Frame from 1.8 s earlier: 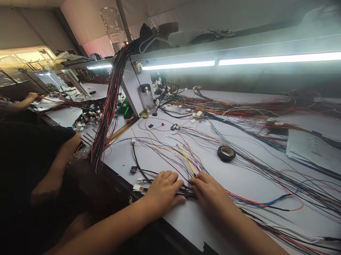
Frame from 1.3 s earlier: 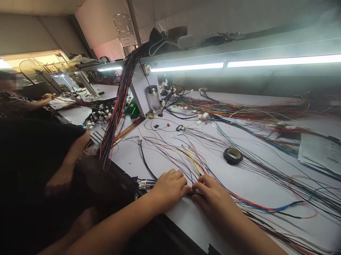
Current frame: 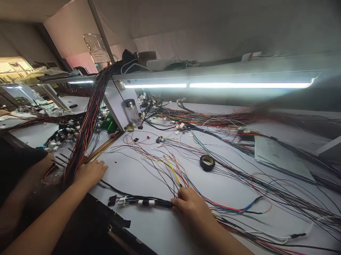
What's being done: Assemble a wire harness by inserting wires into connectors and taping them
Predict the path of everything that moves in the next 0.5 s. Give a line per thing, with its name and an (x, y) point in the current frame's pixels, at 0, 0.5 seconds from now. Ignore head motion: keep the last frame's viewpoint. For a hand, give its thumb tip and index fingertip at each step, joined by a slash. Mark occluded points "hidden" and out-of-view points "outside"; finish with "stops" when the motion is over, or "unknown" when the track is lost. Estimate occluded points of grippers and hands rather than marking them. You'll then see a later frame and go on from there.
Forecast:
left hand: (107, 166)/(103, 167) (150, 220)/(153, 197)

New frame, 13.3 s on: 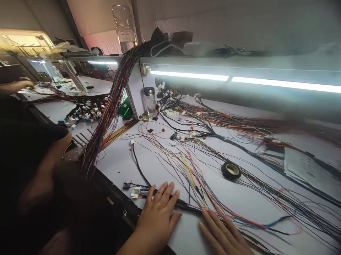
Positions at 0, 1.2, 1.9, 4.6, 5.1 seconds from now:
green and black wire bundle with white connector: hidden hidden hidden (166, 226) (181, 240)
left hand: (179, 215)/(181, 194) (142, 161)/(139, 159) (168, 152)/(168, 146) (149, 216)/(155, 209) outside/(192, 225)

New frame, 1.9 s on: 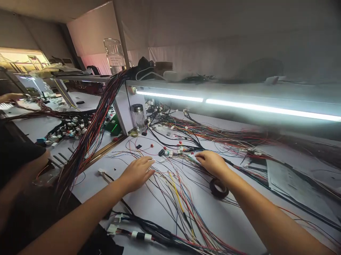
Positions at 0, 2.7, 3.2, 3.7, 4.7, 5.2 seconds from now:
left hand: (154, 171)/(155, 163) outside/(136, 245) outside outside (169, 224)/(173, 219) (161, 231)/(166, 213)

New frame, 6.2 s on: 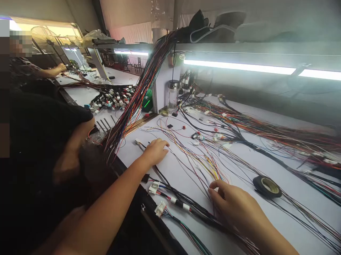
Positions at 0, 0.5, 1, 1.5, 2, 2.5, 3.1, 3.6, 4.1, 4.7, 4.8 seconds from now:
bunch of thin red wires: (193, 170) (191, 166) (195, 169) (193, 169) (195, 167) (213, 192) (213, 200) (215, 201) (222, 207) (212, 203) (212, 203)
left hand: (168, 151)/(169, 149) (170, 147)/(171, 149) (170, 145)/(170, 145) (169, 144)/(169, 145) (173, 143)/(175, 142) (198, 174)/(207, 176) (218, 193)/(222, 194) (219, 195)/(222, 196) (227, 199)/(234, 207) (220, 195)/(230, 205) (220, 196)/(230, 205)
right hand: (213, 189)/(212, 192) (216, 189)/(215, 190) (222, 195)/(218, 194) (218, 203)/(212, 206) (225, 185)/(216, 195) (238, 200)/(232, 199) (245, 214)/(243, 220) (244, 207)/(245, 216) (269, 221)/(250, 221) (251, 221)/(246, 225) (250, 219)/(248, 225)

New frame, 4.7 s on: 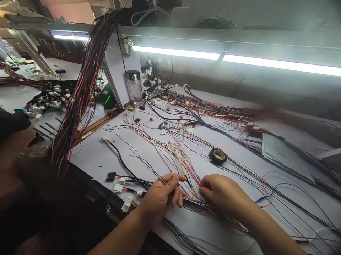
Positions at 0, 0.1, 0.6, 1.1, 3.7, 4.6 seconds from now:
bunch of thin red wires: (174, 184) (174, 184) (174, 186) (176, 185) (144, 170) (139, 174)
left hand: (177, 176)/(185, 181) (177, 176)/(186, 181) (178, 177)/(185, 182) (178, 177)/(186, 183) (124, 149)/(133, 144) (130, 150)/(138, 143)
right hand: (205, 188)/(203, 192) (205, 187)/(204, 192) (204, 187)/(204, 191) (228, 177)/(215, 192) (183, 200)/(179, 191) (220, 163)/(213, 156)

